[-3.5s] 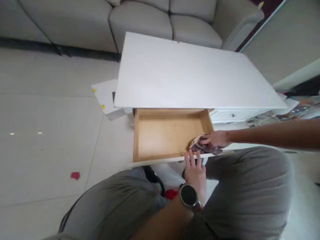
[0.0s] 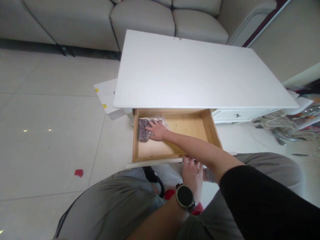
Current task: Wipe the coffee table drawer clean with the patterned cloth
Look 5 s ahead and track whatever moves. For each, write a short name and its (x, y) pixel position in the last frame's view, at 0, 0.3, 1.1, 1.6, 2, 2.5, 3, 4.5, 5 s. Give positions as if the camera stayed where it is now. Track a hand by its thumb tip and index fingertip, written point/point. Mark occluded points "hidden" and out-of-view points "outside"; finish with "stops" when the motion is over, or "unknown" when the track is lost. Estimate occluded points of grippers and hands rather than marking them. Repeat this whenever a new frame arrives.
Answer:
patterned cloth: (150, 129) (194, 123) (191, 128) (163, 127) (151, 138) (196, 130) (195, 137) (160, 137) (196, 138)
right hand: (149, 138)/(145, 129) (190, 129)/(190, 121) (183, 131)/(186, 121) (154, 131)/(157, 121) (148, 149)/(145, 138) (192, 138)/(192, 126) (198, 144)/(190, 134) (163, 144)/(155, 135) (200, 145)/(190, 130)

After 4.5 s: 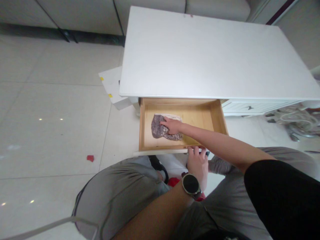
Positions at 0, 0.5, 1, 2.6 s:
patterned cloth: (165, 127) (202, 130) (192, 130) (155, 122)
left hand: (206, 158)/(204, 157) (205, 158)/(203, 157) (204, 158)/(203, 156) (206, 156)/(206, 148)
right hand: (168, 134)/(160, 125) (206, 138)/(195, 122) (195, 137)/(186, 124) (158, 122)/(154, 114)

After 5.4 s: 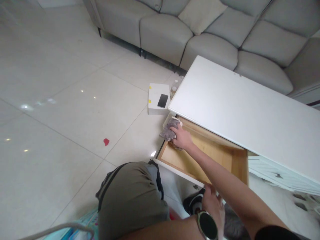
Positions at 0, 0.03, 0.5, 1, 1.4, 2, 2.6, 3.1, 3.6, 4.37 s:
patterned cloth: (171, 131) (173, 128) (205, 144) (180, 133) (223, 152) (222, 162) (241, 209) (230, 195) (203, 178) (212, 157)
wooden drawer with white front: (204, 157) (204, 157) (204, 157) (204, 157) (204, 157) (204, 159) (199, 157) (201, 154) (202, 154) (204, 144)
left hand: (221, 204)/(223, 199) (221, 204)/(223, 199) (220, 206)/(218, 204) (212, 204)/(220, 202) (218, 204)/(215, 201) (215, 201)/(216, 197) (201, 188)/(196, 180) (203, 183)/(196, 176) (176, 167)/(176, 155) (173, 139)/(167, 138)
right hand: (173, 140)/(171, 132) (175, 138)/(173, 129) (208, 151)/(205, 143) (178, 136)/(175, 130) (222, 157)/(220, 151) (233, 164)/(226, 150) (253, 224)/(243, 195) (232, 202)/(227, 186) (205, 187)/(202, 171) (217, 165)/(215, 153)

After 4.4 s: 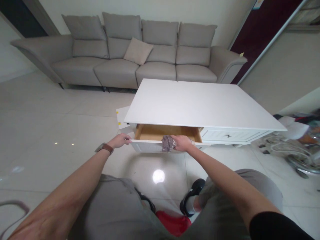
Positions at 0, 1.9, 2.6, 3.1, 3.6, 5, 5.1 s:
patterned cloth: (170, 143) (191, 162) (131, 158) (139, 160) (200, 161) (195, 142) (195, 142)
wooden drawer with white front: (167, 137) (169, 146) (173, 146) (169, 145) (165, 146) (166, 138) (166, 139)
left hand: (133, 142)/(131, 144) (125, 160)/(126, 157) (130, 145)/(120, 154) (129, 146)/(120, 153) (138, 145)/(131, 149) (139, 144)/(141, 144) (140, 144)/(141, 144)
right hand: (174, 147)/(172, 139) (195, 167)/(188, 158) (133, 163)/(132, 155) (144, 164)/(141, 155) (204, 166)/(201, 157) (197, 146)/(199, 141) (197, 146)/(199, 140)

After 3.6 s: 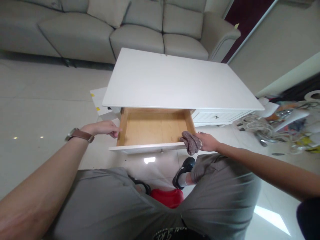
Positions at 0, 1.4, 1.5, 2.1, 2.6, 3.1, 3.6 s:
patterned cloth: (191, 142) (187, 125) stops
wooden drawer with white front: (156, 131) (156, 122) stops
left hand: (125, 132)/(116, 137) (126, 131)/(128, 131) (126, 131)/(128, 131) stops
right hand: (195, 147)/(193, 139) (188, 128)/(191, 123) stops

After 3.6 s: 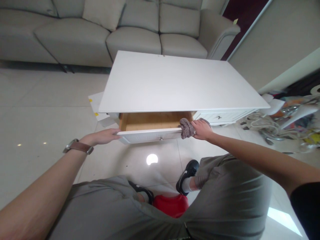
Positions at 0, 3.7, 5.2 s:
patterned cloth: (188, 128) (167, 130) (167, 130)
right hand: (191, 133)/(191, 126) (170, 135)/(170, 127) (171, 134)/(170, 127)

